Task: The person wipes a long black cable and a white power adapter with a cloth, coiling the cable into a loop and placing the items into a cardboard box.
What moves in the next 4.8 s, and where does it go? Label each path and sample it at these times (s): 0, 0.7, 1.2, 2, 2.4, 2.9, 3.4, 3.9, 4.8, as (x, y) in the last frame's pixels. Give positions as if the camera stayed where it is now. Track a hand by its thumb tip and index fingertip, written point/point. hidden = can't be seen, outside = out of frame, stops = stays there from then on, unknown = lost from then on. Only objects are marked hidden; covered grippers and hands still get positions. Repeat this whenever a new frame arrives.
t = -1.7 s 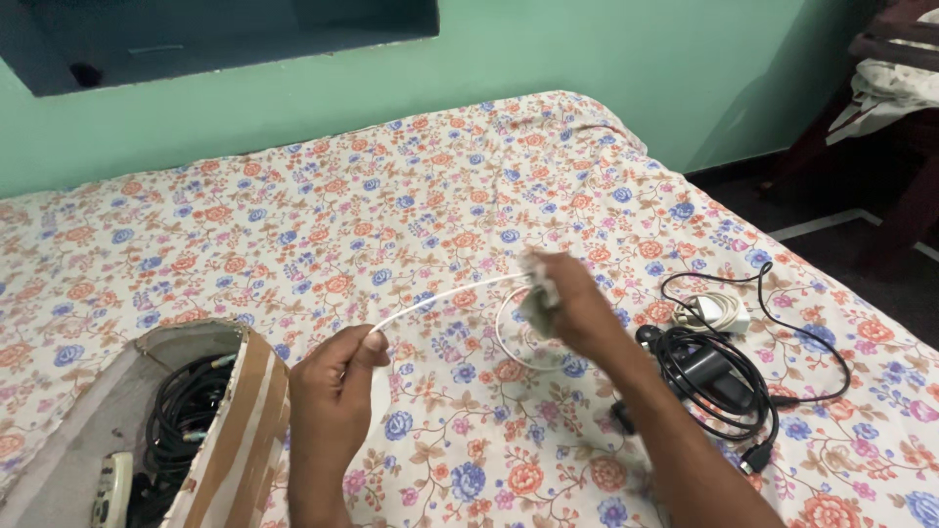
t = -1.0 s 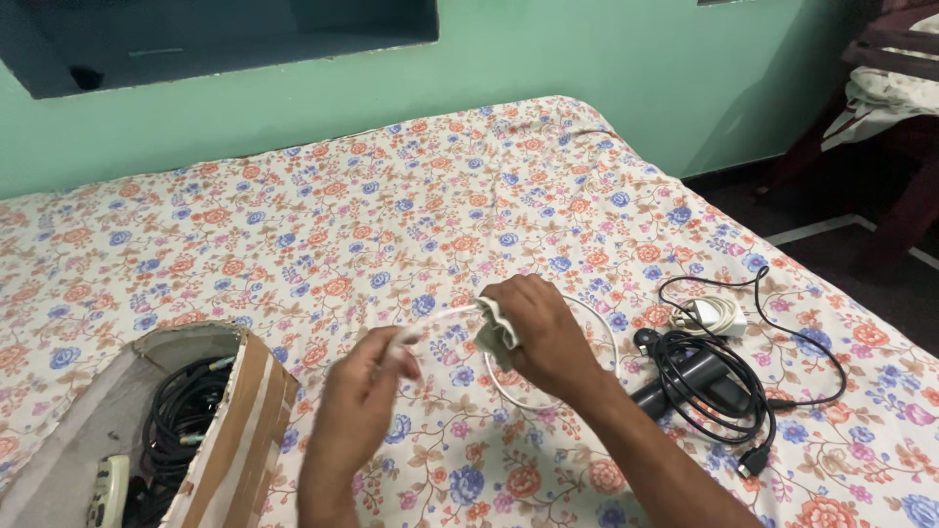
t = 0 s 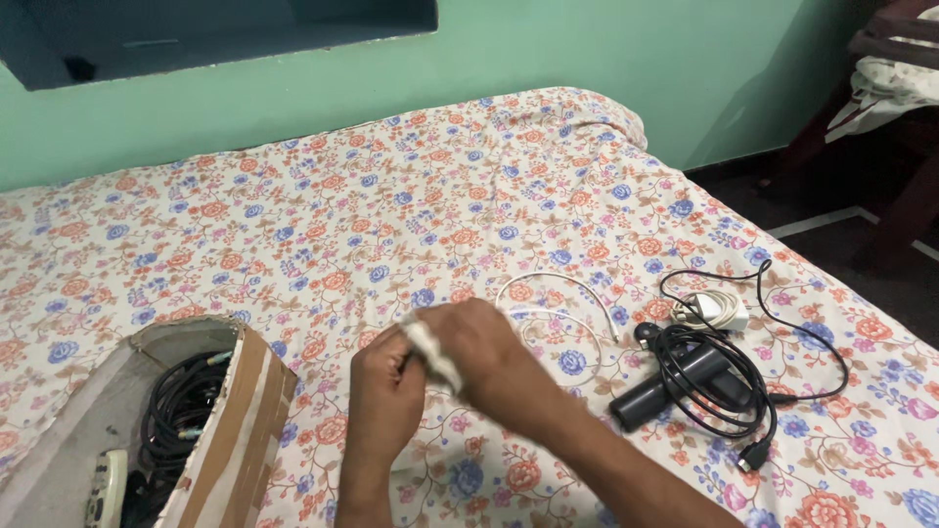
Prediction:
white power adapter with cable: (414, 352) (399, 340) (426, 340) (385, 318) (380, 309) (400, 303) (416, 325) (383, 308) (395, 309)
small beige cloth: (431, 352) (421, 349) (452, 349) (419, 318) (503, 286) (453, 314) (436, 341) (532, 259) (471, 305)
left hand: (421, 346)/(432, 350) (407, 335)/(420, 329) (430, 348)/(421, 332) (368, 328)/(374, 326) (347, 325)/(353, 320) (382, 325)/(385, 324) (409, 342)/(403, 326) (358, 331)/(362, 326) (377, 332)/(379, 324)
right hand: (424, 351)/(417, 340) (433, 353)/(432, 299) (445, 342)/(445, 324) (448, 306)/(431, 277) (503, 272)/(497, 273) (443, 329)/(440, 271) (428, 326)/(427, 310) (523, 256)/(538, 206) (465, 310)/(465, 257)

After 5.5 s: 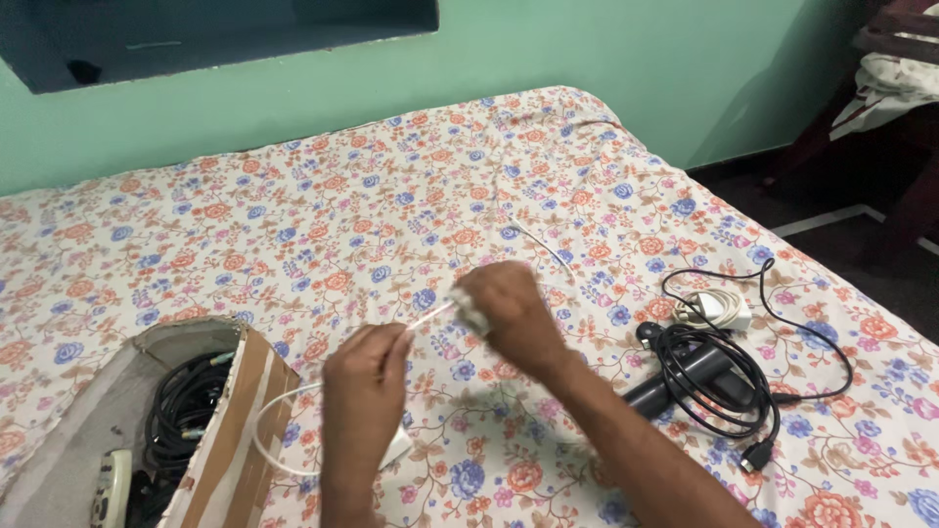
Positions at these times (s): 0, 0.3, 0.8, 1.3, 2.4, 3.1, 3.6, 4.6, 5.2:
white power adapter with cable: (418, 323) (409, 316) (384, 303) (365, 302) (388, 313) (313, 337) (302, 353) (380, 315) (370, 326)
small beige cloth: (469, 311) (514, 279) (529, 275) (515, 285) (533, 261) (458, 318) (454, 332) (512, 295) (490, 308)
left hand: (406, 338)/(411, 337) (391, 331)/(392, 328) (360, 326)/(362, 321) (332, 333)/(338, 321) (372, 330)/(370, 327) (401, 336)/(405, 338) (418, 336)/(408, 331) (357, 334)/(365, 336) (348, 337)/(345, 326)
right hand: (455, 299)/(456, 290) (504, 273)/(513, 227) (518, 275)/(523, 247) (499, 289)/(501, 254) (527, 267)/(540, 214) (447, 328)/(444, 280) (440, 322)/(446, 308) (503, 295)/(498, 273) (476, 312)/(477, 287)

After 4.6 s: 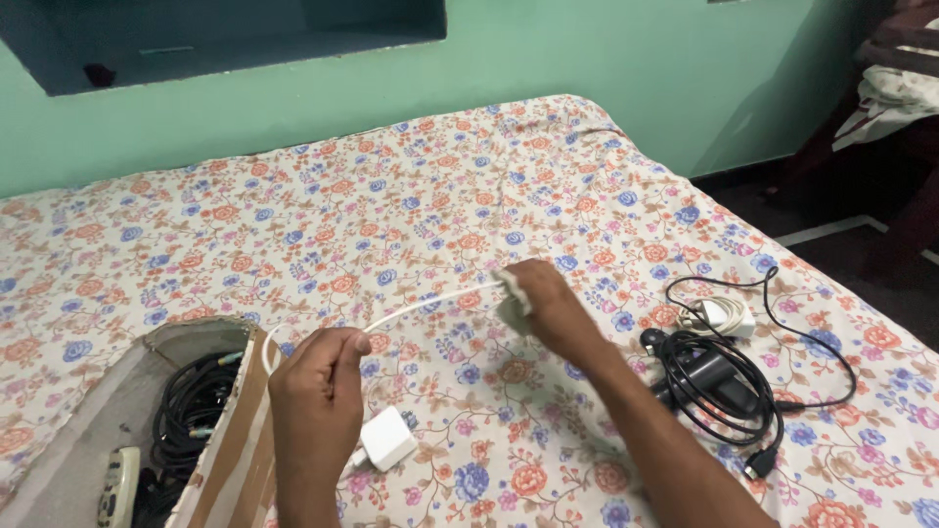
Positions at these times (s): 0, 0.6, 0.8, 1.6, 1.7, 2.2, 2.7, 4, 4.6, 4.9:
white power adapter with cable: (381, 321) (372, 332) (323, 393) (325, 358) (324, 362) (374, 439) (477, 409) (544, 340) (514, 366) (509, 368)
small beige cloth: (512, 301) (491, 314) (448, 345) (472, 336) (478, 332) (553, 335) stops
left hand: (359, 340)/(367, 342) (350, 344)/(348, 332) (426, 338)/(422, 323) (415, 343)/(418, 335) (406, 346)/(412, 337) (322, 326)/(333, 306) (328, 331)/(297, 318) (460, 371)/(468, 355) (474, 372)/(480, 356) (485, 374)/(488, 361)
right hand: (504, 301)/(499, 279) (476, 318)/(478, 293) (443, 340)/(442, 322) (462, 338)/(454, 310) (468, 331)/(459, 306) (424, 381)/(426, 360) (454, 372)/(446, 378) (559, 255)/(546, 269) (510, 290)/(484, 303) (501, 303)/(475, 315)

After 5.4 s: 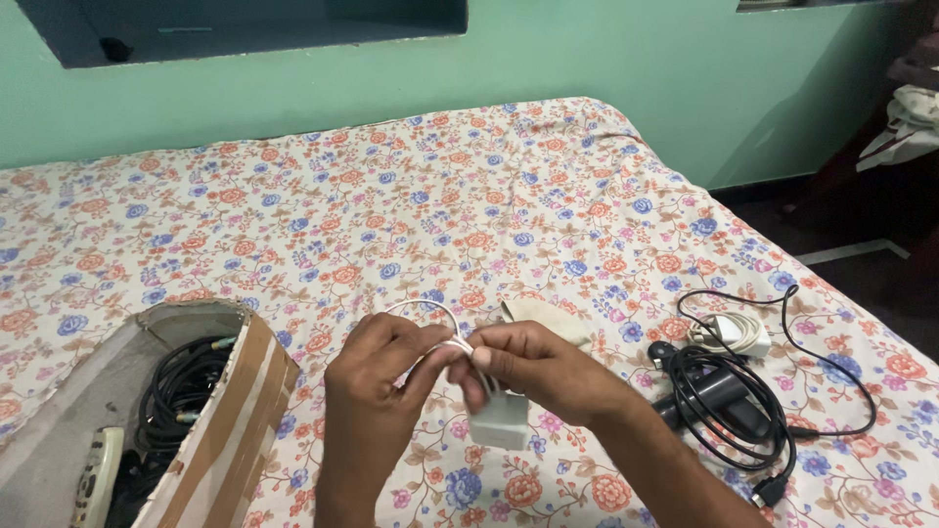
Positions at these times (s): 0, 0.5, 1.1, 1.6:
white power adapter with cable: (499, 415) (562, 390) (520, 365) (502, 409)
left hand: (450, 350)/(445, 327) (381, 323)/(391, 304) (467, 386)/(480, 363) (481, 370)/(465, 348)
right hand: (477, 349)/(461, 382) (601, 277)/(599, 300) (542, 280)/(518, 299) (482, 341)/(475, 371)

